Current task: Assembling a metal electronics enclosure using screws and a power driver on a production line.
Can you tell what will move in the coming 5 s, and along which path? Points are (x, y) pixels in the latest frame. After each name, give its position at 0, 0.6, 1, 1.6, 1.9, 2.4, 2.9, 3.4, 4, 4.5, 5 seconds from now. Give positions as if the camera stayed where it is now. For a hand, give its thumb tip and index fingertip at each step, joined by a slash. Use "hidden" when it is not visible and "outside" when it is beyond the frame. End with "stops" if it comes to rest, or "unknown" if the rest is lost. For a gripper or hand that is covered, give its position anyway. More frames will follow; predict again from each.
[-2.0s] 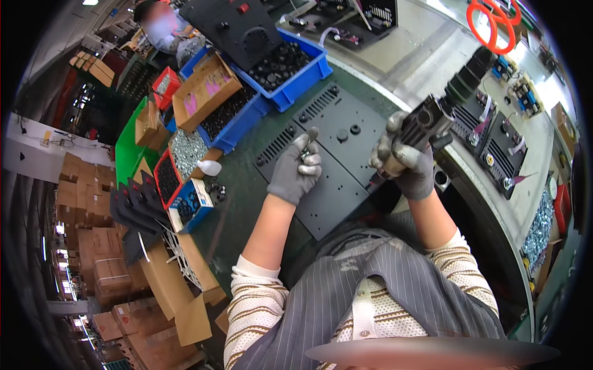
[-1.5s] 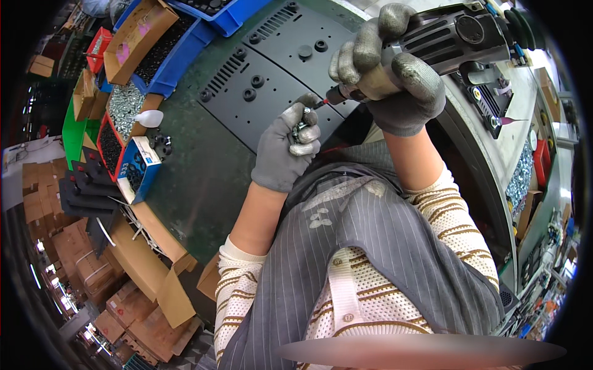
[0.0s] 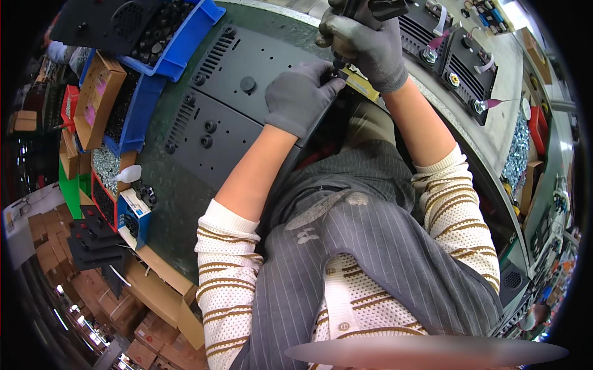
pneumatic screwdriver: (363, 11) (344, 14) (362, 38) (327, 116) (361, 79) (380, 70) (331, 76) (287, 77) (296, 99) (252, 158) (289, 151)
round black rubber foot: (247, 84) (247, 84) (247, 84) (247, 84) (247, 84) (268, 107) (290, 131) (296, 129) stops
handful of silver screws: hidden (248, 93) (235, 143) (264, 162) (272, 157) hidden hidden hidden (215, 163) (247, 181) (258, 177)
left hand: (343, 83)/(331, 71) (246, 68)/(261, 63) (227, 122)/(232, 105) (252, 133)/(269, 132) (258, 128)/(284, 122) (238, 62)/(225, 57) (299, 135)/(290, 118) (307, 132)/(288, 125) (208, 146)/(216, 130) (229, 158)/(251, 150) (237, 154)/(256, 158)
right hand: (337, 20)/outside (320, 29)/outside (371, 30)/(334, 8) (353, 151)/(299, 100) (420, 61)/(372, 11) (399, 58)/(367, 25) (338, 88)/(314, 46) (264, 116)/(254, 83) (287, 82)/(264, 43) (269, 161)/(231, 87) (274, 189)/(275, 109)

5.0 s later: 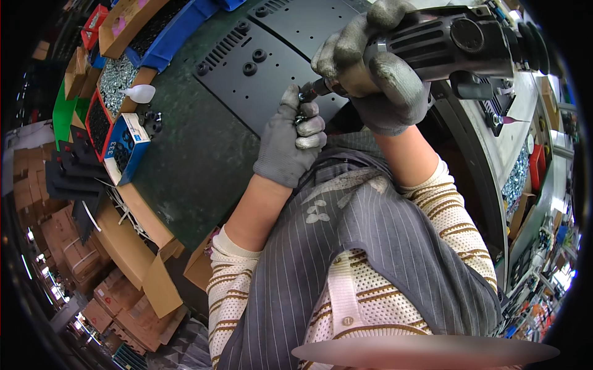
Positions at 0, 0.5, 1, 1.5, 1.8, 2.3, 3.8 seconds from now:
pneumatic screwdriver: (408, 54) (440, 66) (444, 81) (470, 92) (467, 92) (456, 96) (414, 72)
handful of silver screws: (300, 115) (310, 122) (315, 124) (316, 135) (321, 137) (325, 141) (164, 116)
left hand: (286, 86)/(305, 94) (299, 86)/(322, 95) (306, 88)/(320, 96) (307, 94)/(327, 118) (306, 95)/(335, 121) (334, 102)/(341, 127) (160, 104)/(164, 94)
right hand: (394, 74)/(392, 26) (470, 79)/(447, 16) (459, 97)/(447, 22) (501, 137)/(495, 58) (508, 111)/(473, 38) (503, 126)/(471, 39) (436, 87)/(406, 32)

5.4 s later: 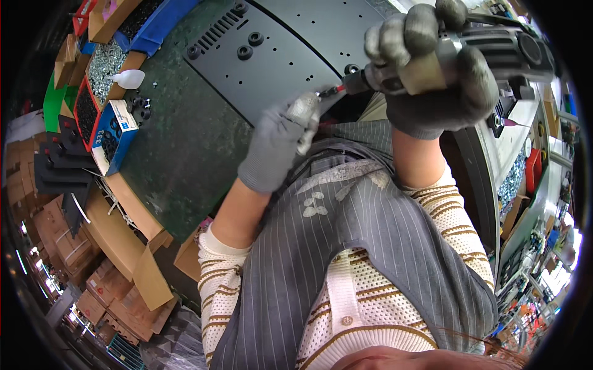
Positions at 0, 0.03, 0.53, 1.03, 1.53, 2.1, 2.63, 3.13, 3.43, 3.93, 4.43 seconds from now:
pneumatic screwdriver: (445, 63) (447, 62) (450, 66) (387, 30) (374, 25) (420, 32) (408, 56) (414, 40) (385, 62) (297, 71) (274, 79)
round black rubber foot: (256, 39) (256, 39) (306, 68) (336, 89) (335, 86) (332, 88) (332, 88) (332, 88) (332, 88) hidden hidden
round black rubber foot: (245, 53) (245, 53) (245, 53) (245, 53) (245, 53) (245, 53) (245, 53) (245, 53) (243, 76) (282, 133) (272, 143)
handful of silver screws: hidden hidden hidden hidden hidden (268, 94) (288, 114) hidden hidden hidden hidden
left hand: (307, 93)/(319, 94) (303, 89)/(309, 83) (309, 75)/(299, 56) (338, 96)/(330, 81) (321, 83)/(311, 66) (262, 66)/(280, 53) (275, 80)/(306, 88) (262, 62)/(253, 46) (253, 85)/(240, 67) (290, 141)/(277, 127) (294, 139)/(272, 136)
right hand: (488, 71)/(453, 7) (486, 57)/outside (476, 61)/(457, 5) (345, 57)/(348, 21) (339, 54)/(330, 24) (478, 62)/outside (473, 87)/outside (488, 50)/outside (415, 70)/(366, 17) (258, 123)/(245, 76) (245, 140)/(225, 106)

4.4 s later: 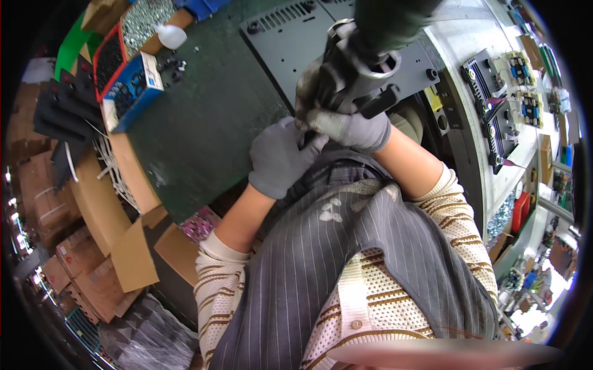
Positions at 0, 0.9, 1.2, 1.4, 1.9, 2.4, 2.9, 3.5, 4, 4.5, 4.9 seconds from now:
pneumatic screwdriver: (350, 74) (340, 117) (331, 87) (329, 90) (330, 91) (329, 90) (331, 90) (329, 86) (389, 135) (412, 176) (423, 181)
round black rubber foot: (307, 137) (321, 140) (326, 142) stops
left hand: (329, 138)/(305, 132) (267, 92)/(272, 64) outside outside (150, 24)/(146, 23) (150, 24)/(145, 24) (135, 25)/(132, 26) (239, 17)/(237, 21) (235, 34)/(252, 33) (346, 78)/(362, 73) (368, 84)/(379, 84)
right hand: (306, 121)/(294, 84) (324, 105)/(308, 116) (321, 98)/(305, 85) (321, 102)/(309, 90) (324, 105)/(309, 91) (325, 104)/(306, 88) (320, 101)/(309, 92) (320, 99)/(308, 93) (393, 170)/(370, 130) (411, 212)/(396, 165) (422, 210)/(408, 172)

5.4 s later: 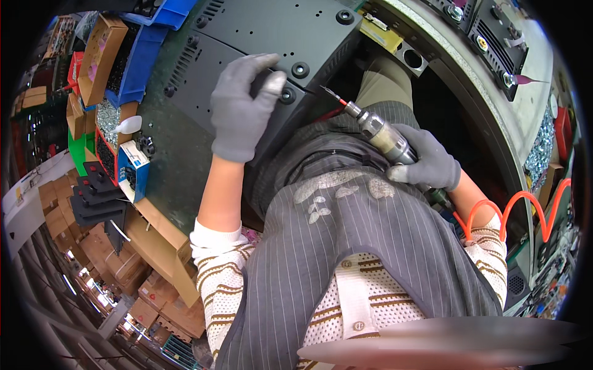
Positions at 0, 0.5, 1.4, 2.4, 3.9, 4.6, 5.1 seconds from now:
pneumatic screwdriver: (398, 152) (390, 143) (381, 124) (351, 112) (299, 166) (322, 147) (378, 114)
black bent metal enclosure panel: (208, 91) (208, 91) (208, 91) (208, 91) (208, 91) (241, 88) (199, 107)
round black rubber foot: (287, 95) (287, 95) (287, 95) (287, 95) (287, 95) (309, 88) (273, 118)
round black rubber foot: (251, 155) (251, 155) (251, 155) (251, 155) (251, 155) (270, 145) (230, 136)
left hand: (283, 74)/(273, 57) (301, 76)/(295, 59) (279, 75)/(266, 52) (111, 162)/(102, 160) (189, 135)/(198, 121) (285, 168)/(277, 163) (228, 187)/(205, 197)
right hand: (393, 178)/(383, 135) (382, 169)/(376, 125) (388, 160)/(379, 116) (348, 147)/(350, 95) (303, 207)/(283, 153) (325, 187)/(301, 131) (380, 155)/(354, 100)

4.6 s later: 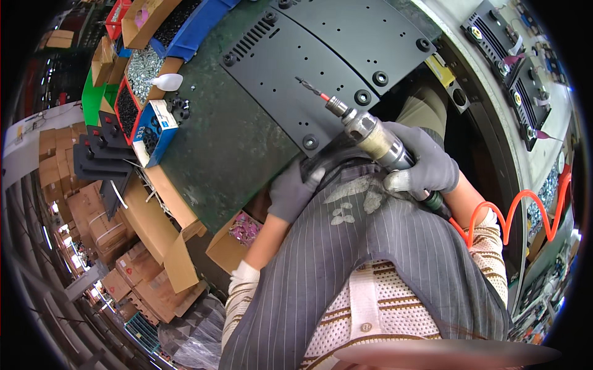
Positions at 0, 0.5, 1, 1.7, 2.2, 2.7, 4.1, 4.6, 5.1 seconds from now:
pneumatic screwdriver: (389, 154) (438, 137) (411, 161) (403, 151) (410, 149) (492, 152) hidden (515, 94) (515, 94)
black bent metal enclosure panel: (296, 79) (285, 78) (269, 76) (272, 74) (276, 76) (247, 99) (263, 83) (283, 56) (274, 72)
black bent metal enclosure panel: (361, 32) (361, 32) (361, 32) (361, 32) (361, 32) (361, 32) (408, 20) (353, 8) (349, 8)
round black rubber foot: (362, 97) (359, 114) (318, 71) (313, 71) (320, 70) (299, 77) hidden hidden hidden
round black rubber foot: (310, 142) (303, 118) (278, 50) (286, 49) (282, 51) (250, 65) hidden hidden hidden
left hand: (325, 167)/(314, 161) (294, 169)/(264, 174) (288, 106)/(269, 85) (287, 104)/(274, 84) (280, 107)/(266, 79) (233, 145)/(236, 136) (283, 154)/(264, 133) (313, 128)/(303, 120) (293, 133)/(287, 118)
right hand: (388, 190)/(368, 134) (442, 171)/(421, 120) (416, 202)/(397, 149) (405, 195)/(383, 135) (422, 196)/(408, 133) (483, 127)/(477, 137) (478, 52)/(481, 42) (419, 12)/(414, 2) (552, 178)/(559, 184)

